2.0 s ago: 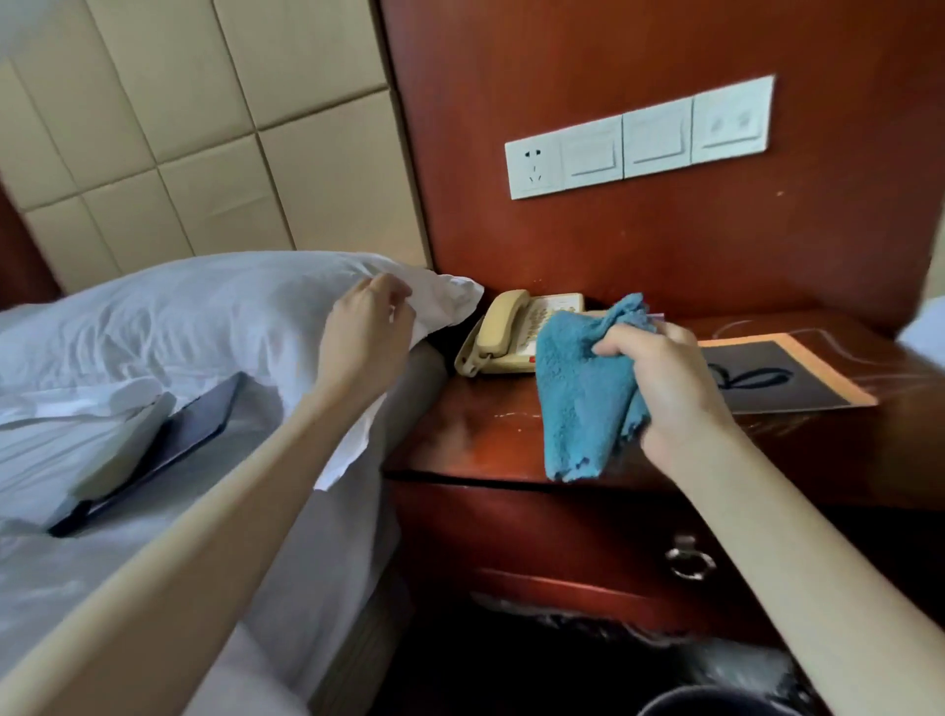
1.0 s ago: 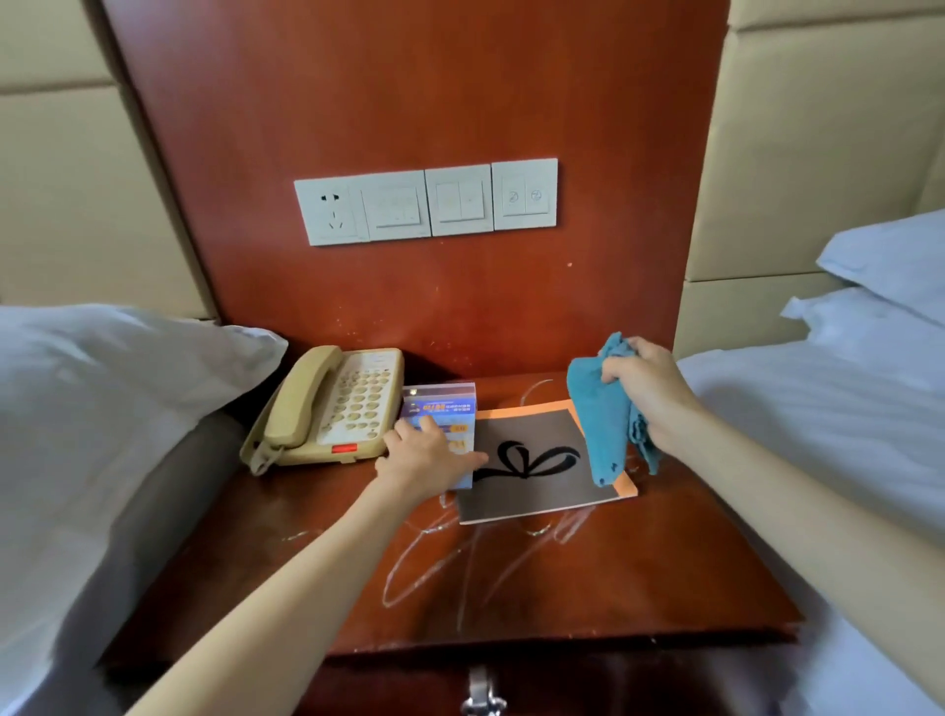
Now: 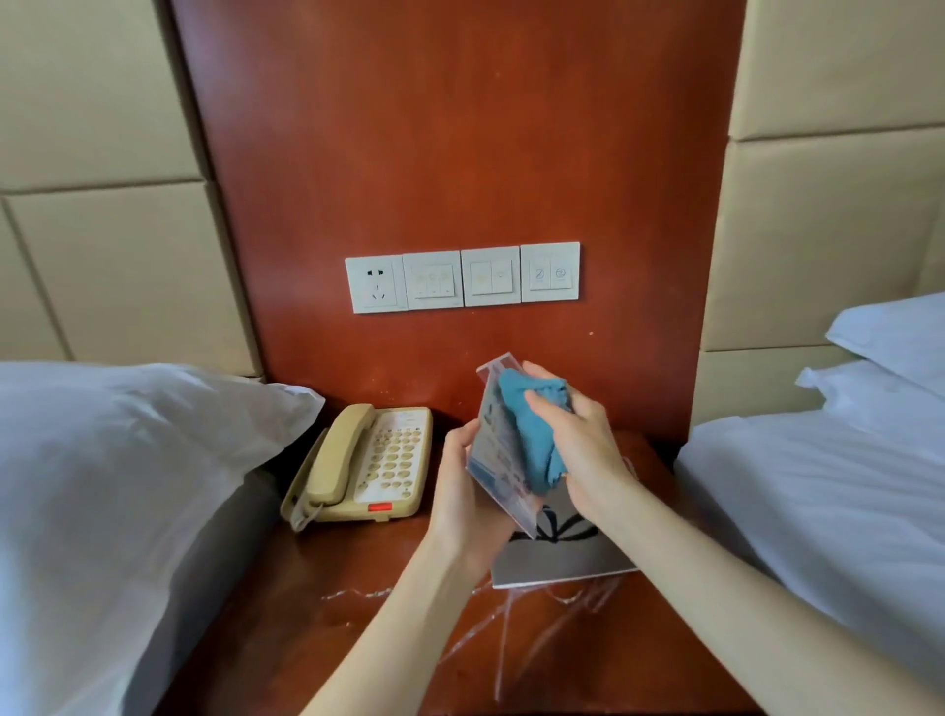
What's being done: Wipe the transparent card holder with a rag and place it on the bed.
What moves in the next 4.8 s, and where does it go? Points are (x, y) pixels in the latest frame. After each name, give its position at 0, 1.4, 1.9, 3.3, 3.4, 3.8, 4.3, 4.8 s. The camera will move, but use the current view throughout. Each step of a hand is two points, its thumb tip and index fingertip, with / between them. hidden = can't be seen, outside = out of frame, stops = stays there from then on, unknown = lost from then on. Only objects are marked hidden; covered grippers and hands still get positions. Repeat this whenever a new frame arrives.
blue rag: (533, 422) (456, 478) (534, 478) (523, 390) (517, 388) (525, 427) (544, 475) (497, 514)
transparent card holder with blue card: (502, 446) (447, 422) (447, 450) (465, 467) (468, 420) (440, 431) (450, 417) (396, 417)
left hand: (488, 423)/(536, 411) (404, 424)/(457, 418) (398, 432)/(459, 426) (450, 456)/(483, 429) (458, 462)/(480, 413) (448, 512)/(443, 442) (442, 457)/(360, 354) (402, 425)/(300, 336)
right hand: (524, 391)/(517, 368) (453, 505)/(419, 465) (529, 434)/(513, 409) (504, 342)/(483, 341) (493, 345)/(473, 340) (478, 385)/(467, 367) (530, 410)/(514, 411) (463, 441)/(457, 446)

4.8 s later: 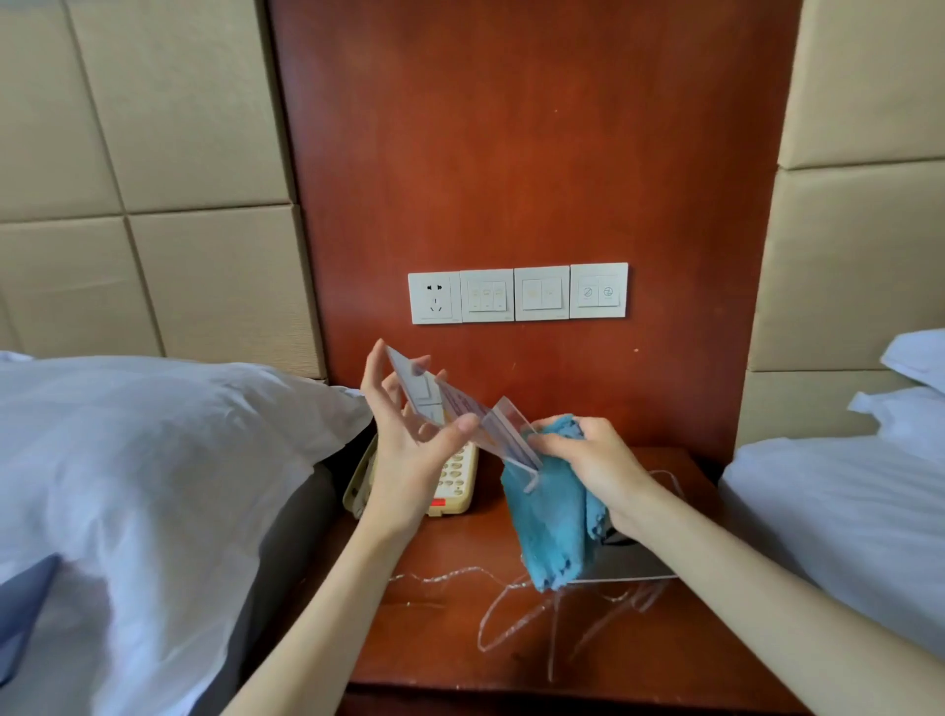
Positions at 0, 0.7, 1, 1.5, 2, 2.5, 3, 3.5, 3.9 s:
blue rag: (554, 506) (548, 509) (549, 506) (546, 534) (554, 525) (550, 535) (518, 408) (492, 408) (465, 473)
transparent card holder with blue card: (461, 415) (464, 432) (466, 421) (473, 425) (466, 435) (471, 440) (512, 467) (483, 464) (441, 445)
left hand: (482, 415)/(392, 337) (439, 359)/(485, 356) (441, 343)/(487, 345) (463, 339)/(483, 335) (444, 356)/(483, 361) (448, 367)/(486, 374) (469, 367)/(509, 374) (438, 385)/(512, 383) (392, 380)/(467, 383)
right hand: (523, 439)/(517, 443) (515, 452)/(505, 445) (521, 448)/(505, 443) (514, 479)/(486, 476) (514, 491)/(498, 485) (508, 489)/(494, 490) (499, 359)/(504, 354) (482, 409)/(474, 363) (481, 481)/(448, 467)

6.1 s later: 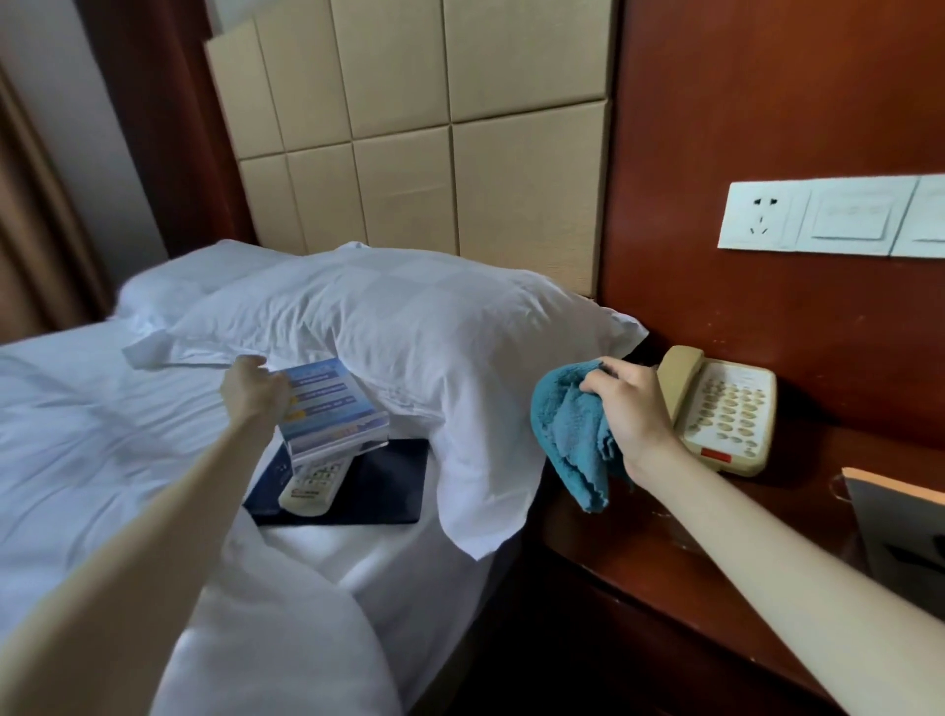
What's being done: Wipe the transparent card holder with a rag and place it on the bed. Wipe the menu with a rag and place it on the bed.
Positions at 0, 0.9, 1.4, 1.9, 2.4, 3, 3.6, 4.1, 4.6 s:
blue rag: (573, 431) (902, 471) outside outside outside outside outside outside outside
transparent card holder with blue card: (328, 410) (353, 413) hidden hidden hidden hidden hidden hidden hidden
gray and orange menu booklet: (904, 539) (904, 539) outside outside outside outside outside (922, 377) (911, 371)
left hand: (279, 378)/(264, 363) (703, 385)/(708, 380) outside/(866, 501) (936, 560)/(860, 505) outside outside (904, 383)/(908, 381) (886, 386)/(879, 385) (871, 375)/(874, 372)
right hand: (580, 384)/(582, 395) (925, 418)/(925, 433) outside outside outside outside outside outside outside

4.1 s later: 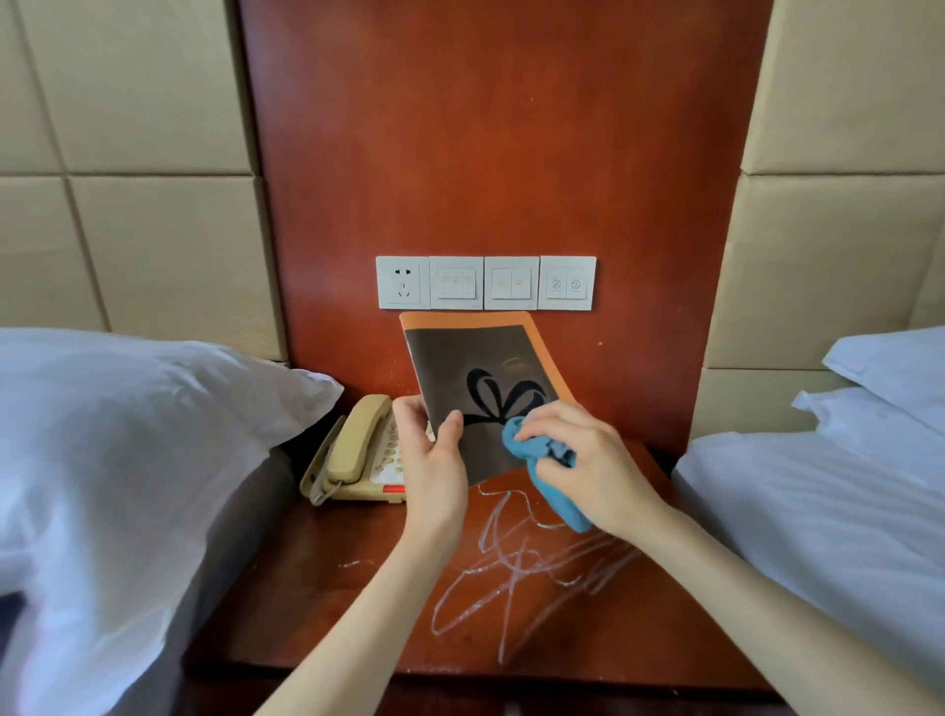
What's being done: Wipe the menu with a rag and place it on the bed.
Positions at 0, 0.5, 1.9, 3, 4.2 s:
blue rag: (542, 462) (590, 462) (560, 454) (504, 398) (543, 367)
gray and orange menu booklet: (486, 396) (476, 391) (474, 394) (468, 371) (485, 412)
left hand: (451, 410)/(445, 410) (437, 404)/(432, 403) (438, 395)/(460, 388) (421, 388)/(440, 362) (437, 405)/(460, 382)
right hand: (543, 458)/(518, 440) (588, 419)/(581, 401) (544, 418)/(547, 380) (504, 422)/(483, 388) (536, 350)/(528, 332)

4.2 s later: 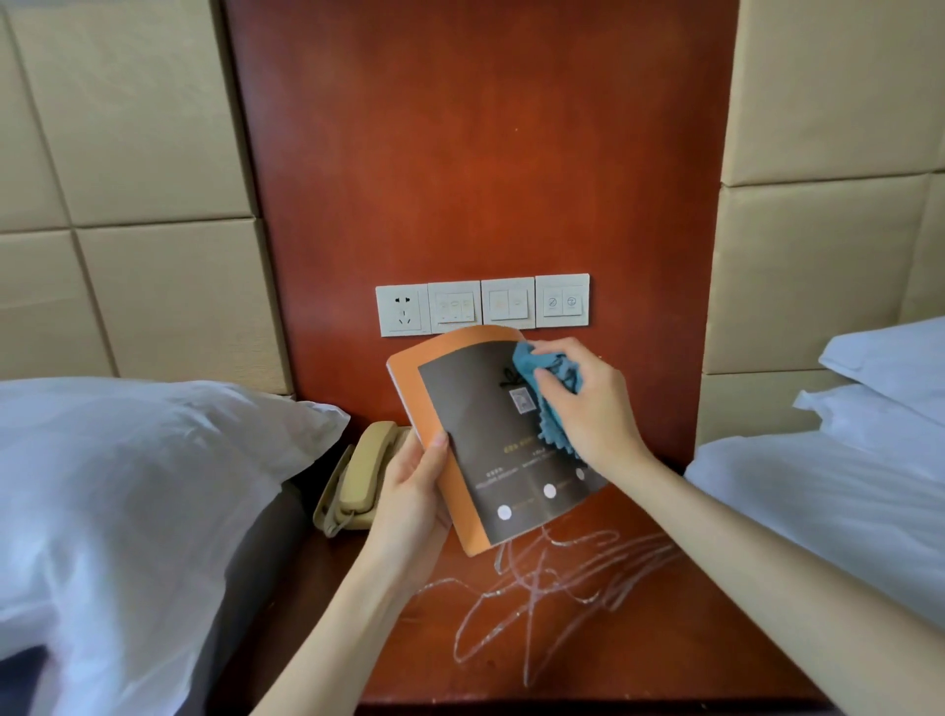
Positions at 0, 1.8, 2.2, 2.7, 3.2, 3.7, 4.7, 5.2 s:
blue rag: (546, 387) (436, 438) (474, 482) (488, 477) (582, 504) (392, 492) (247, 530) (305, 516)
gray and orange menu booklet: (495, 435) hidden (428, 415) (420, 377) (388, 417) (35, 457) outside outside
right hand: (538, 371)/(529, 354) (420, 458)/(404, 448) (466, 536)/(433, 533) (486, 513)/(447, 504) (573, 467)/(561, 462) (387, 441)/(377, 439) (230, 475)/(218, 479) (290, 460)/(280, 462)

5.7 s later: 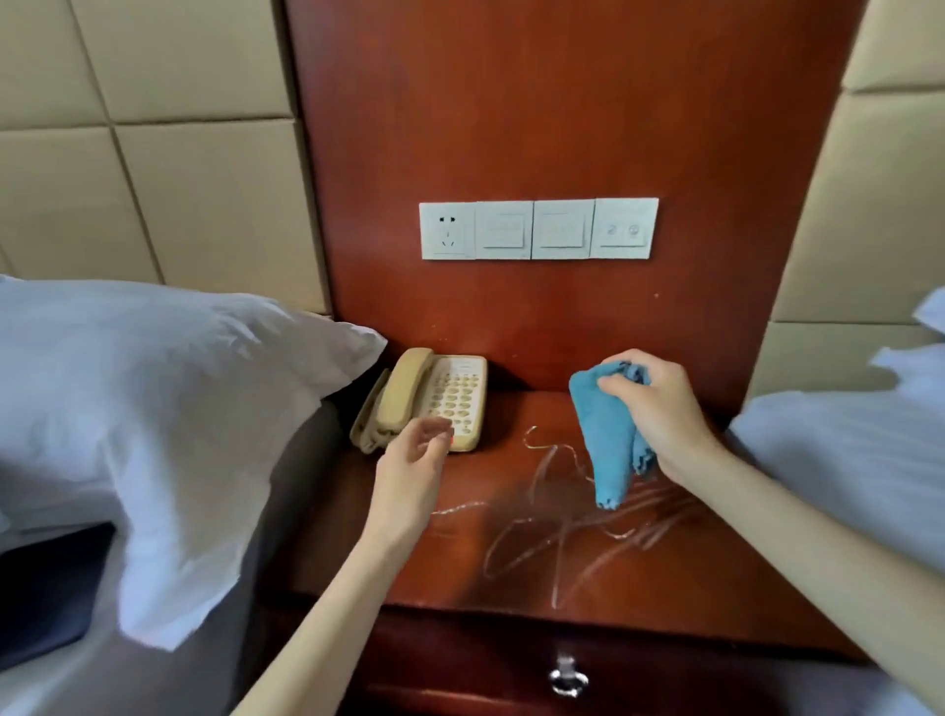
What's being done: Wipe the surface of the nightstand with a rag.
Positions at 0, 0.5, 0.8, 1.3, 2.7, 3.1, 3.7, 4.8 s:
blue rag: (608, 428) (776, 526) (742, 517) (632, 565) (400, 484) (366, 532) (331, 497) (469, 521)
left hand: (444, 433)/(460, 422) (501, 496)/(512, 476) (489, 512)/(499, 494) (481, 506)/(492, 493) (275, 545)/(308, 512) (264, 550)/(286, 520) (264, 556)/(266, 520) (378, 501)/(396, 487)
right hand: (604, 382)/(595, 377) (759, 500)/(749, 486) (739, 524)/(740, 506) (600, 567)/(589, 531) (379, 489)/(372, 472) (346, 546)/(327, 525) (314, 512)/(298, 489) (456, 531)/(433, 499)

